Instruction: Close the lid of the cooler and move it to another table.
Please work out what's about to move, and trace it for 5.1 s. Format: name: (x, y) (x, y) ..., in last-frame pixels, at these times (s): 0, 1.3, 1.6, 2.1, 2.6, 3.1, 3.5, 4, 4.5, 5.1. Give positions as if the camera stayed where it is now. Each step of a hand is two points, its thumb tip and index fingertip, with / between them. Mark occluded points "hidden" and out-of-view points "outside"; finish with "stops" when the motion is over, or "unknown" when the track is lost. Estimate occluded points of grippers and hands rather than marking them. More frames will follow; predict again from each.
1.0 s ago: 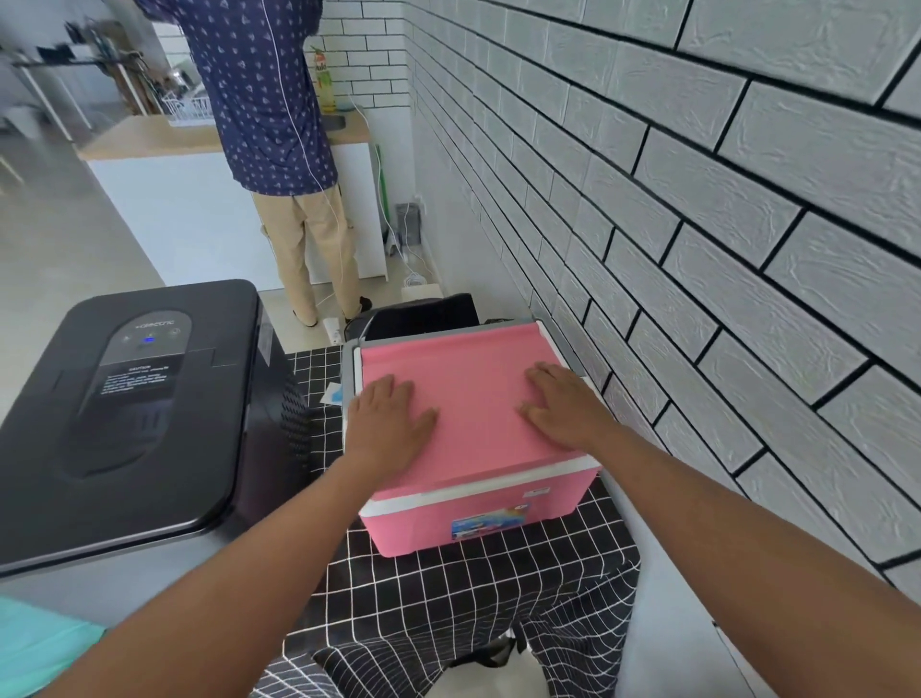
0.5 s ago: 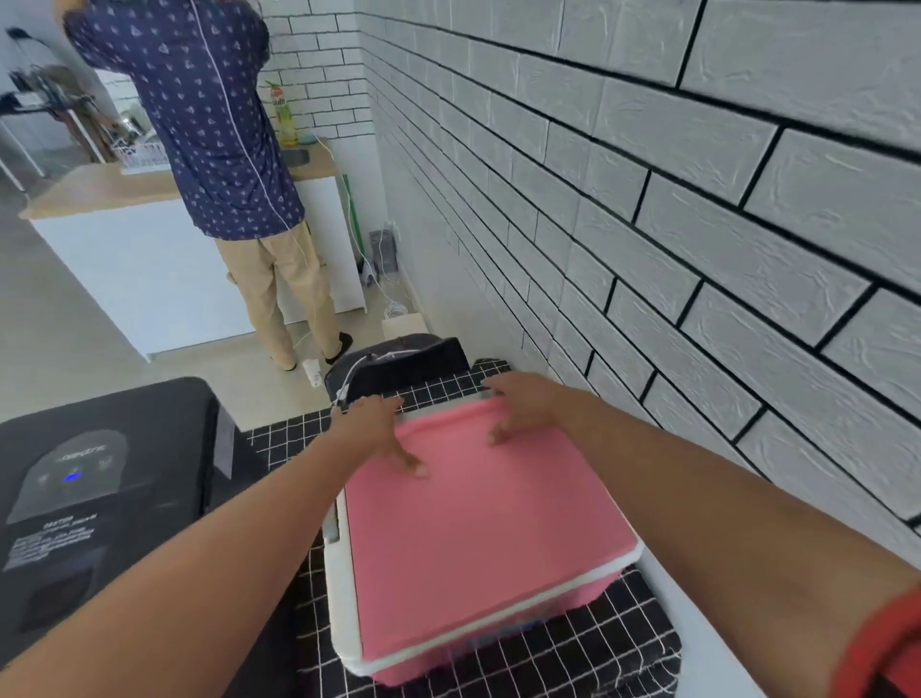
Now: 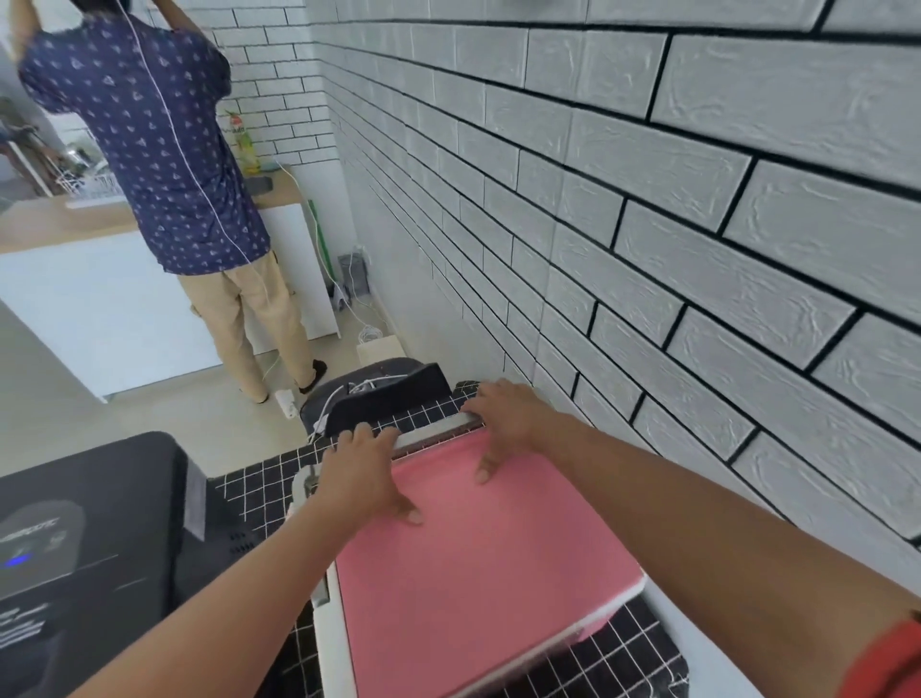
pink cooler with grey handle: (475, 568) (500, 633) (480, 653) outside outside hidden hidden hidden hidden hidden
left hand: (420, 518)/(394, 433) (411, 527)/(417, 466) (397, 532)/(415, 466) (387, 578)/(455, 511) unknown
right hand: (477, 483)/(469, 417) (519, 484)/(497, 437) (515, 487)/(493, 438) outside/(588, 541) unknown

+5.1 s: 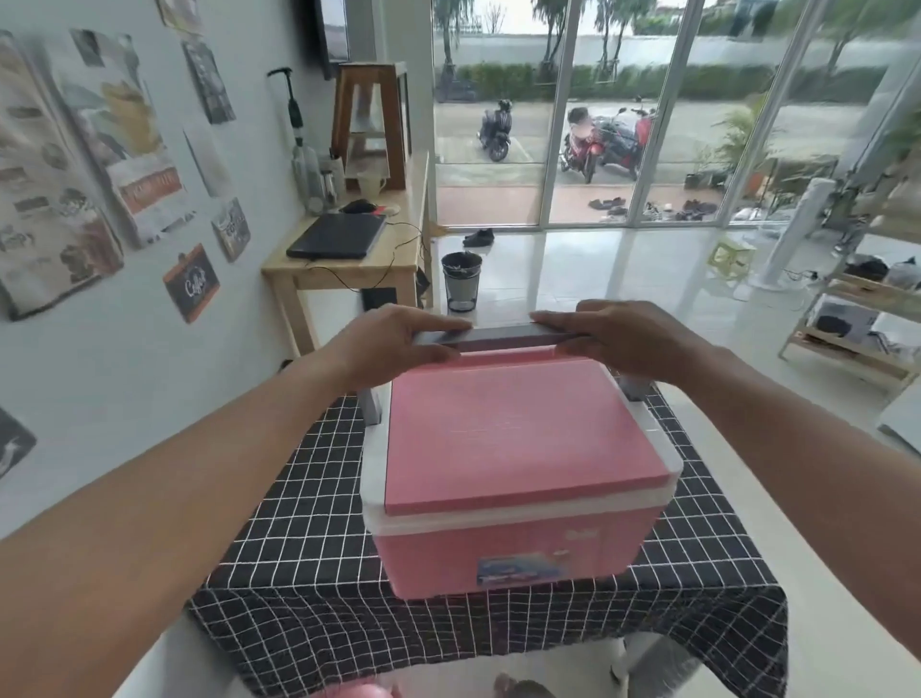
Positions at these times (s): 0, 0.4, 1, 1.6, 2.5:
pink cooler with grey handle: (515, 463) (573, 420) (582, 385) (569, 396) (559, 412)
left hand: (466, 350)/(477, 317) (529, 335)/(536, 312) (551, 319)/(552, 303) (529, 307)/(530, 296) (536, 336)/(513, 332)
right hand: (556, 341)/(531, 309) (603, 328)/(582, 304) (605, 321)/(587, 302) (588, 307)/(580, 299) (572, 334)/(571, 329)

